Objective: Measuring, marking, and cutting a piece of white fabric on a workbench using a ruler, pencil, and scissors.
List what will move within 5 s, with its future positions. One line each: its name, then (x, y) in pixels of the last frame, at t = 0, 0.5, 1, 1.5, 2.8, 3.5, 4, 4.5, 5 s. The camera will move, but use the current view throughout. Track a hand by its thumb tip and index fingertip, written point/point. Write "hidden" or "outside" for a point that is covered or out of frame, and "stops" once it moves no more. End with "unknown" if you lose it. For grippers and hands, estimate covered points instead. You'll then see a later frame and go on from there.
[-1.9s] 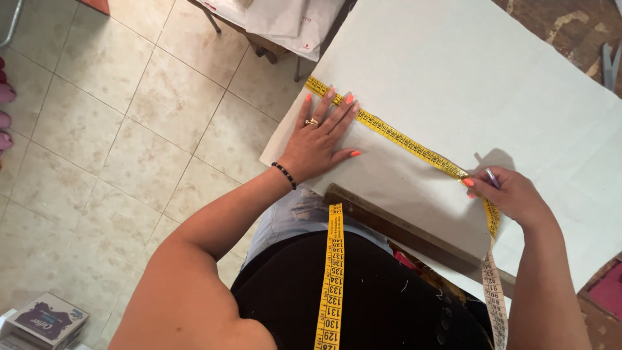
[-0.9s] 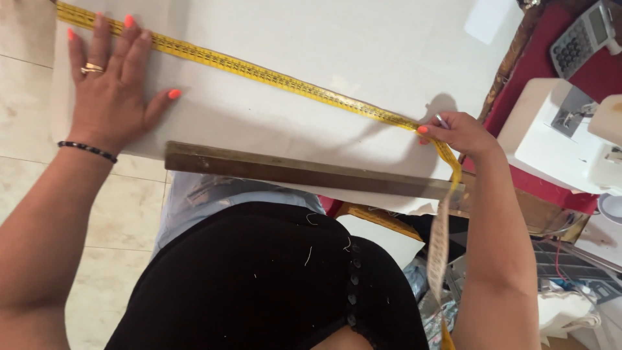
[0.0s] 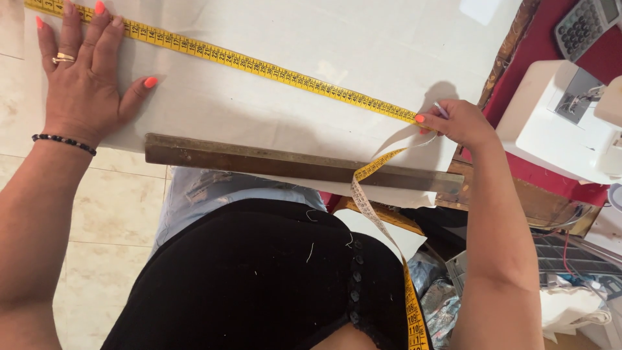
yellow measuring tape: (296, 80) (293, 79) (295, 79) (296, 80) (300, 82) (323, 87) (330, 96) (356, 26) outside
purple marking pencil: (441, 110) (441, 110) (442, 111) (443, 111) (444, 114) (449, 113) (443, 118) (483, 73) (486, 51)
left hand: (155, 80)/(116, 22) (156, 81)/(114, 23) (156, 80)/(114, 24) (156, 79)/(116, 24) (150, 79)/(120, 20) (151, 82)/(120, 31) (147, 83)/(118, 27) outside outside
right hand: (418, 119)/(434, 127) (419, 121)/(429, 128) (419, 121)/(430, 128) (420, 121)/(431, 127) (422, 125)/(435, 129) (426, 121)/(430, 129) (421, 123)/(432, 129) (458, 73)/(466, 83) (459, 55)/(472, 69)

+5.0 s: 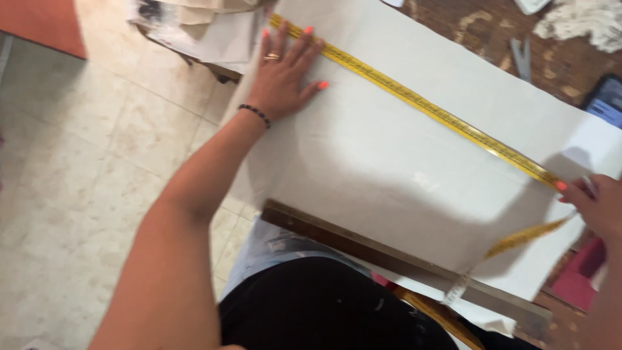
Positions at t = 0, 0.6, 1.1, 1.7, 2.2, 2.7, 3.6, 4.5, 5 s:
yellow measuring tape: (452, 122) (444, 113) (449, 113) (584, 258) (315, 333) outside (206, 272) stops
purple marking pencil: (591, 188) (581, 179) (587, 176) outside hidden hidden (550, 265) outside (516, 254)
white fabric piece: (413, 151) (413, 151) (413, 151) (413, 151) (413, 151) (413, 151) (413, 151) (410, 139) (396, 149)
left hand: (325, 84)/(322, 42) (335, 76)/(328, 37) (331, 71)/(322, 41) (576, 296)/(563, 270) outside/(286, 336) outside/(125, 346) (270, 193)/(287, 163) (289, 224)/(317, 209) (286, 216)/(310, 208)
right hand: (558, 185)/(572, 200) (557, 180)/(569, 189) (562, 179)/(575, 186) (610, 321)/(598, 297) unknown

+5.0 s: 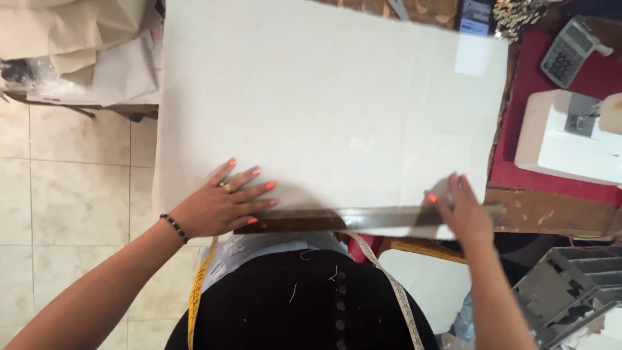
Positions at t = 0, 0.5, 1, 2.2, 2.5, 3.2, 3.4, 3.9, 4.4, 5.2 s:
purple marking pencil: (460, 165) (393, 249) (416, 219) (420, 22) outside hidden hidden hidden hidden hidden
long wooden ruler: (364, 218) (363, 242) (397, 224) outside outside stops
white fabric piece: (330, 117) (336, 117) (336, 117) (336, 117) (341, 120) (201, 200) (201, 200) (201, 200) (166, 120) (165, 114)
metal scissors: (399, 10) (399, 10) (399, 10) outside (460, 9) outside outside (141, 300) (81, 240) (105, 208)
left hand: (258, 218)/(277, 200) (243, 212)/(266, 200) (282, 219)/(287, 178) outside (194, 37)/(201, 30) (179, 187)/(212, 171) (186, 206)/(214, 185) (128, 168)/(133, 167) (154, 192)/(159, 191) (144, 195)/(153, 193)
right hand: (433, 193)/(452, 172) (388, 248)/(394, 227) (400, 225)/(414, 207) outside outside outside outside (114, 291)/(128, 290) (57, 263)/(63, 242) (73, 193)/(67, 197)

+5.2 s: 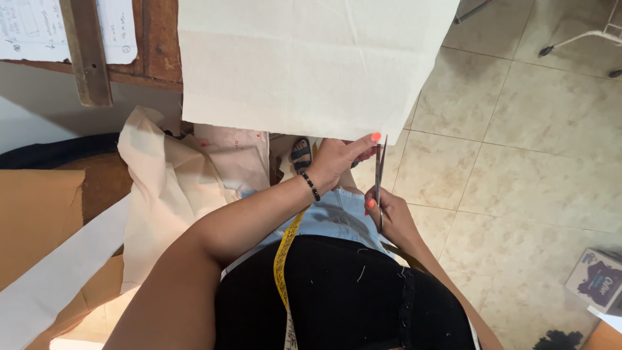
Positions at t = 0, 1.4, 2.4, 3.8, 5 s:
white fabric piece: (311, 58) (306, 64) (300, 71) (292, 37) (295, 33)
metal scissors: (379, 180) (379, 166) (378, 164) (378, 143) (378, 128)
left hand: (375, 142)/(371, 139) (372, 152)/(369, 144) (374, 150)/(372, 142) (346, 140)/(344, 131) (332, 151)/(326, 133)
right hand: (363, 198)/(364, 205) (366, 181)/(362, 196) (364, 183)/(361, 203) (363, 160)/(361, 186) (361, 146)/(357, 177)

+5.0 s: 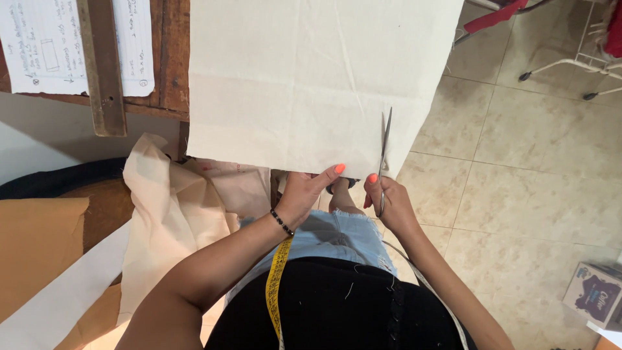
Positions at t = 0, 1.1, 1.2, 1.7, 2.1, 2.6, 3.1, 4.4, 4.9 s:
white fabric piece: (316, 78) (311, 78) (311, 79) (312, 78) (312, 81) (311, 84) (313, 80) outside outside
metal scissors: (383, 156) (382, 150) (382, 147) (380, 150) (381, 143) (380, 140) (383, 130) hidden (326, 10)
left hand: (338, 177)/(332, 160) (324, 174)/(315, 155) (324, 175)/(316, 155) (319, 180)/(311, 163) (317, 185)/(311, 168) (318, 186)/(312, 169) (313, 195)/(308, 174) (204, 124)/(211, 93) outside
right hand: (367, 173)/(364, 203) (367, 165)/(363, 201) (367, 163)/(363, 197) (363, 166)/(360, 202) (367, 160)/(364, 193) (367, 159)/(365, 188) (372, 147)/(370, 176) unknown

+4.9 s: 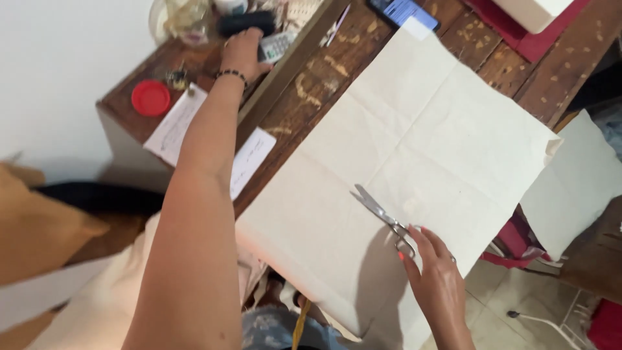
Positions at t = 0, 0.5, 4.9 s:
white remote control: (276, 46) (357, 234) hidden
left hand: (272, 63)/(261, 35) (325, 159)/(414, 172) unknown
right hand: (405, 256)/(411, 229) (366, 255)/(389, 192) unknown

